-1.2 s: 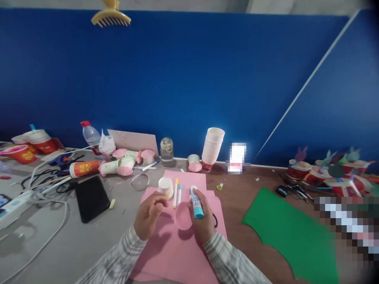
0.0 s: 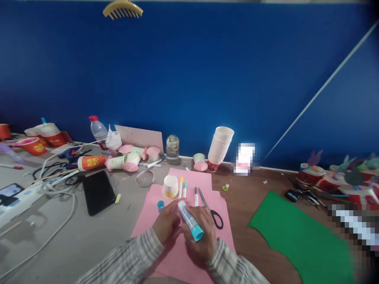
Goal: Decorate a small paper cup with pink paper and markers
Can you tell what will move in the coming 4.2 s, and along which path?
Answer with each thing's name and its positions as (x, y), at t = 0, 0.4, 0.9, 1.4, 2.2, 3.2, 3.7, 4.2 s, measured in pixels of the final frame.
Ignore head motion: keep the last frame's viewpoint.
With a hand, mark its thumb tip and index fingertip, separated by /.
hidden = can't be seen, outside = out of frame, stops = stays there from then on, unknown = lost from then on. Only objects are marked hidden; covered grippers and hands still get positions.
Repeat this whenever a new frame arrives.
round pink paper cutout: (176, 208) (177, 208) (178, 209) (179, 210) (180, 211) (182, 209) (185, 223) (179, 208)
blue glue stick: (190, 221) (186, 222) (188, 217) (188, 219) (188, 216) (199, 204) (194, 208) (185, 224)
right hand: (184, 223)/(184, 210) (180, 222)/(180, 211) (182, 217)/(183, 206) (182, 218)/(182, 206) (183, 216)/(183, 203) (192, 208)/(197, 193) (190, 213)/(189, 197) (179, 227)/(177, 210)

